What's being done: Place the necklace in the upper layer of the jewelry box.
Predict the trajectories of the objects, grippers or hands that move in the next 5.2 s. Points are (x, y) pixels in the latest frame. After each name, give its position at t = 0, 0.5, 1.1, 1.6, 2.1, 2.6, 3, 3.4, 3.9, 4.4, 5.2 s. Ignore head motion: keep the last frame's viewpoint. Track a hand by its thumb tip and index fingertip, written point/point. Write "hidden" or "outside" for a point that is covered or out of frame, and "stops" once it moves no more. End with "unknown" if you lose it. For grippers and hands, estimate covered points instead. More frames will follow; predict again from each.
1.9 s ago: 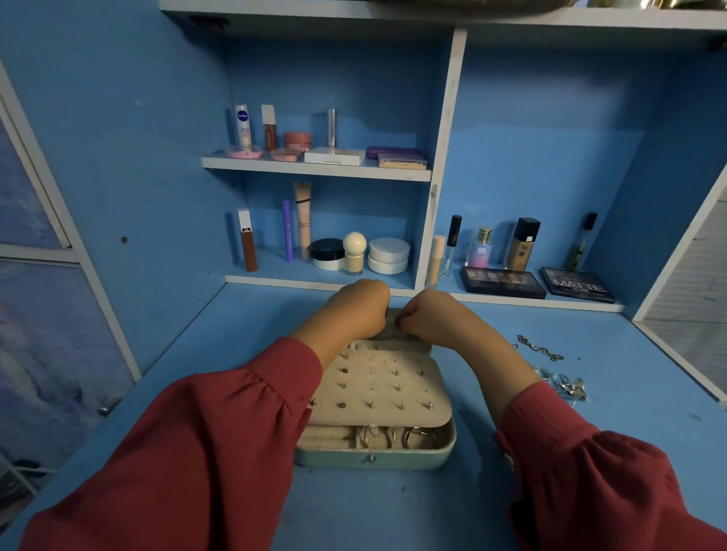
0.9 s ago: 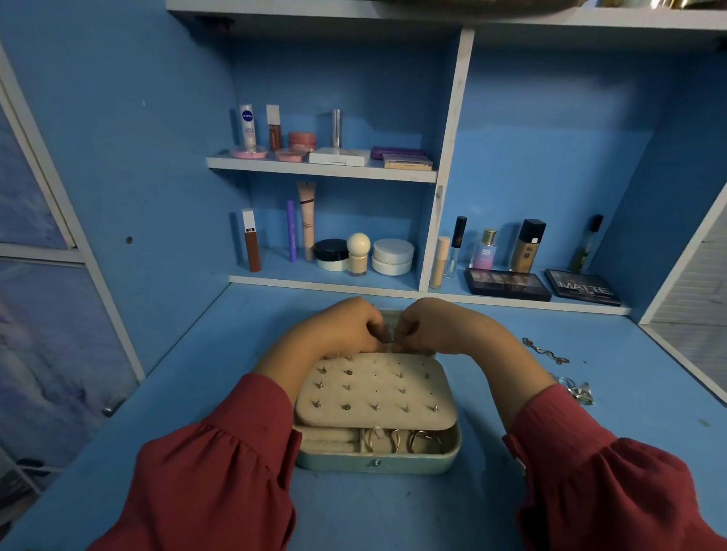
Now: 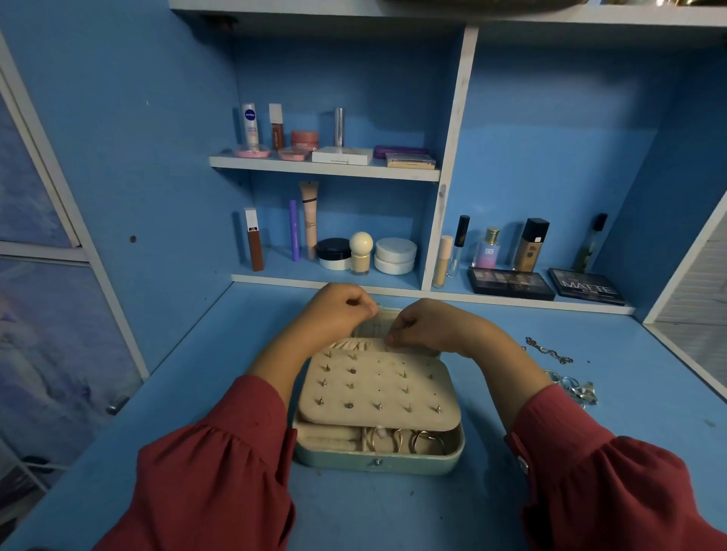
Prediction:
mint green jewelry box: (379, 398) (379, 398) (379, 398) (379, 398) (379, 398) (379, 398) (379, 398) (379, 398) (379, 398) (377, 397) (389, 413)
dark silver chain necklace: (522, 349) (522, 349) (522, 349) (522, 349) (522, 349) (522, 349) (522, 349) (522, 349) (508, 344) (498, 332) (474, 346)
left hand: (375, 306)/(380, 312) (383, 343)/(388, 339) (383, 343)/(390, 338) (382, 341)/(386, 341) (384, 343)/(387, 341) (384, 342)/(387, 340) (377, 343)/(378, 342) (383, 314)/(386, 317) (397, 334)/(400, 341) (405, 351)/(409, 349) (418, 364)/(420, 361)
right hand: (381, 338)/(386, 343) (394, 334)/(391, 338) (414, 330)/(392, 336) (386, 335)/(392, 340) (418, 324)/(395, 337) (397, 333)/(389, 336) (391, 338)/(390, 332) (491, 325)/(493, 328) (491, 328)/(497, 339) (490, 278)/(483, 283) (453, 275)/(449, 276)

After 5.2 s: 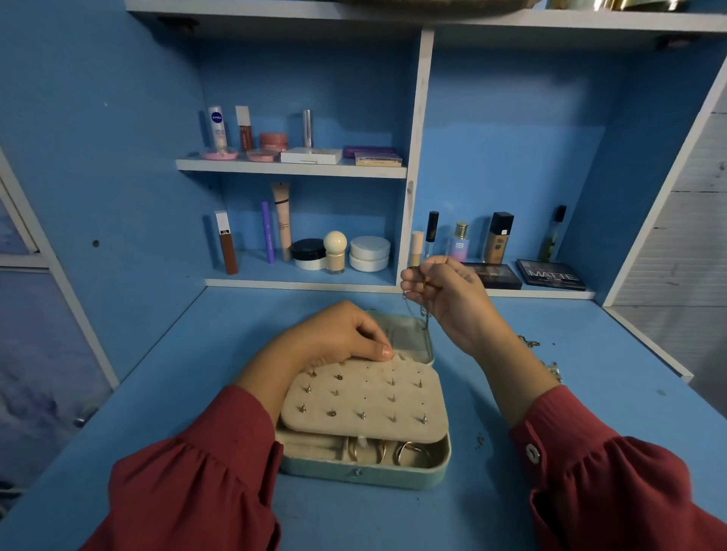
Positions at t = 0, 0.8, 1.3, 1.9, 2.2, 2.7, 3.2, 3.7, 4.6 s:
mint green jewelry box: (366, 403) (388, 407) stops
dark silver chain necklace: (417, 311) (401, 326) (405, 320) (404, 319) (406, 325) (410, 330) (420, 314) (415, 335) (411, 333)
left hand: (392, 354)/(395, 351) (392, 327)/(396, 330) (365, 299)/(374, 303) (367, 301)/(375, 304) (377, 298)/(382, 302) (393, 313)/(400, 317) (401, 293)/(407, 290) (391, 306)/(404, 307) (392, 307)/(401, 307)
right hand: (422, 267)/(418, 268) (399, 279)/(394, 271) (414, 297)/(409, 298) (411, 311)/(412, 314) (409, 314)/(411, 317) (416, 319)/(406, 319) (409, 306)/(413, 316) (421, 327)/(427, 330) (417, 320)/(409, 320)

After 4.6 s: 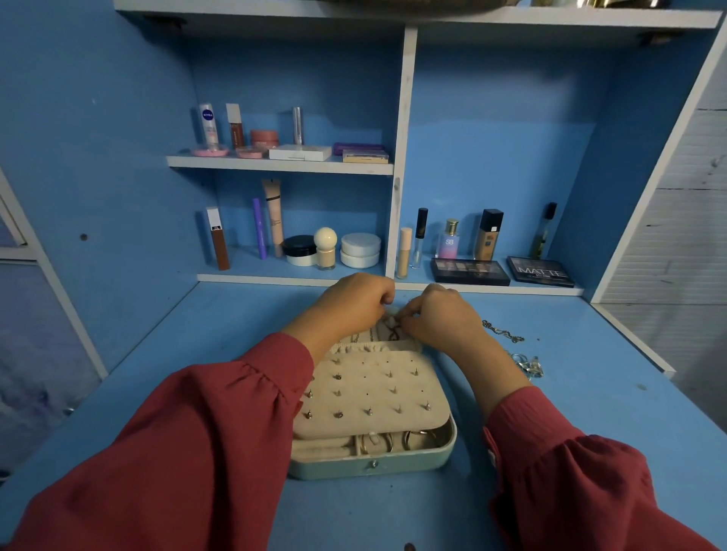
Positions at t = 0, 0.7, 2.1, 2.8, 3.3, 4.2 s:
left hand: (378, 302)/(387, 302) (330, 310)/(336, 305) (294, 318)/(324, 313) (380, 345)/(380, 338) (370, 349)/(374, 347) (317, 299)/(334, 301)
right hand: (403, 315)/(396, 315) (392, 316)/(402, 329) (379, 325)/(413, 334) (398, 341)/(399, 343) (392, 314)/(407, 321) (403, 301)/(404, 306)

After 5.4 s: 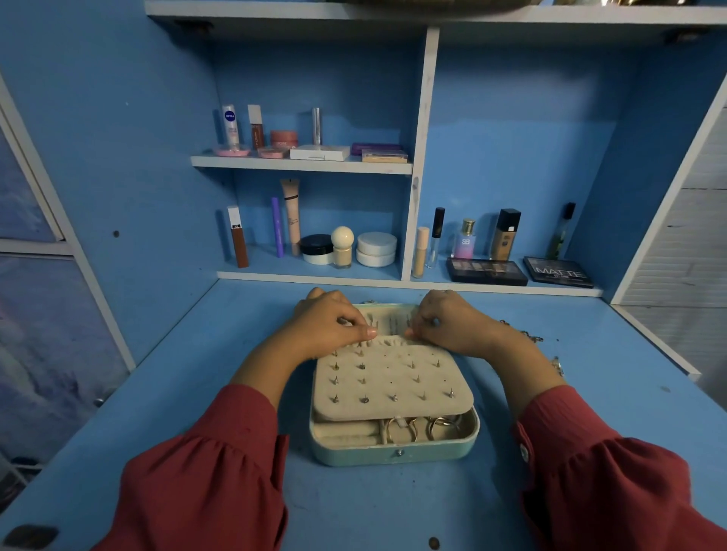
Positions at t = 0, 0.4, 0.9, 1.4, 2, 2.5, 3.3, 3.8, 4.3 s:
twisted silver chain necklace: (525, 333) (514, 328) (503, 323) (491, 313) (409, 301) (430, 291) (414, 316) stops
left hand: (377, 328)/(372, 331) (373, 322)/(372, 325) (364, 304)/(368, 305) (365, 305)/(370, 305) (402, 299)/(410, 280) (412, 293)/(413, 286) (395, 299)/(407, 300) (390, 304)/(409, 306) (391, 306)/(405, 310)
right hand: (402, 335)/(418, 345) (496, 305)/(489, 309) (516, 321)/(519, 320) (498, 271)/(488, 282) (426, 264)/(419, 273) (438, 280)/(434, 282) (423, 308)/(416, 309) (426, 312)/(410, 319) (424, 311)/(411, 317)

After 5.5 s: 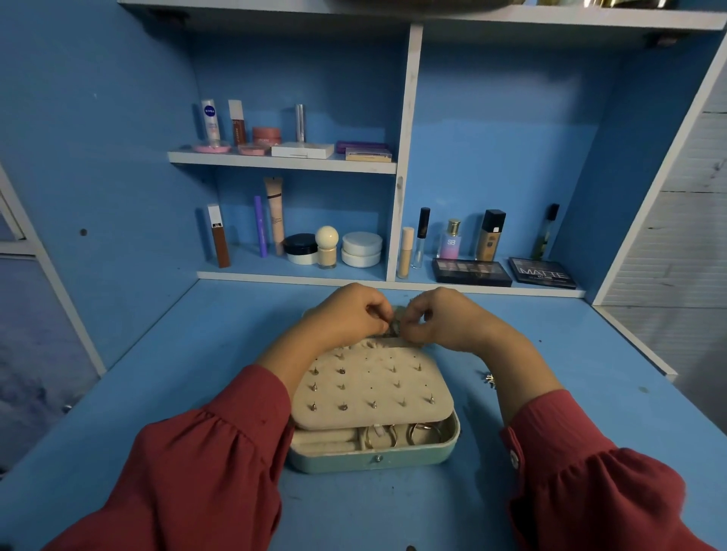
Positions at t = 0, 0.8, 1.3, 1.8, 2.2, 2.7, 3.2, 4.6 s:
fine delicate chain necklace: (413, 305) (413, 305) (413, 305) (413, 305) (413, 305) (413, 305) (413, 305) (374, 298)
left hand: (386, 326)/(397, 322) (385, 337)/(397, 336) (387, 326)/(388, 336) (387, 321)/(384, 334) (386, 325)/(389, 339) (387, 332)/(391, 340) (385, 322)/(393, 336) (372, 298)/(373, 284)
right hand: (402, 332)/(403, 334) (402, 328)/(395, 329) (400, 334)/(397, 337) (380, 339)/(407, 346) (387, 337)/(391, 336) (394, 336)/(397, 333) (440, 281)/(428, 287) (385, 272)/(382, 277)

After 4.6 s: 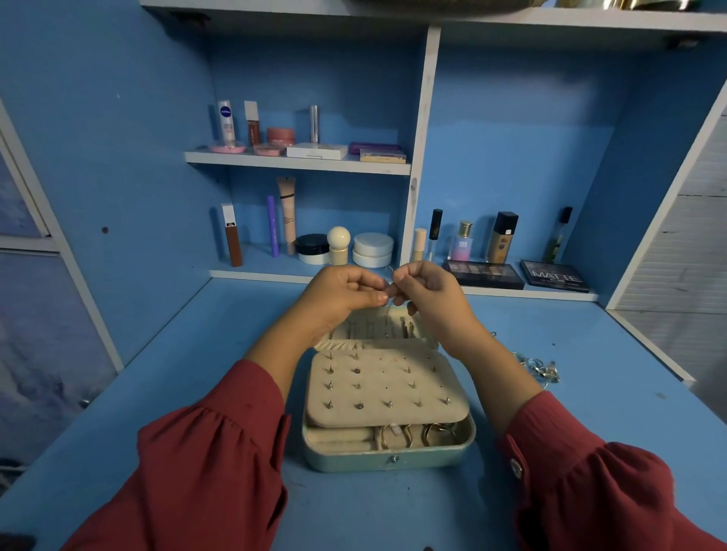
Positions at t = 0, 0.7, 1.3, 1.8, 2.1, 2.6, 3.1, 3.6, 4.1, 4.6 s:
fine delicate chain necklace: (389, 299) (378, 323) (380, 324) (384, 324) (382, 325) (384, 326) (382, 326) (377, 319) (375, 322) (377, 331)
left hand: (385, 299)/(387, 285) (351, 304)/(370, 311) (358, 299)/(373, 302) (362, 301)/(375, 301) (357, 301)/(371, 308) (357, 298)/(371, 303) (354, 302)/(367, 308) (358, 317)/(371, 322) (362, 324)/(375, 322) (368, 339)/(379, 329)
right hand: (399, 272)/(396, 278) (405, 312)/(384, 310) (403, 311)/(385, 309) (407, 306)/(391, 305) (407, 313)/(388, 312) (409, 305)/(395, 303) (404, 314)/(394, 319) (388, 313)/(378, 311) (386, 318)/(375, 312) (373, 337)/(378, 336)

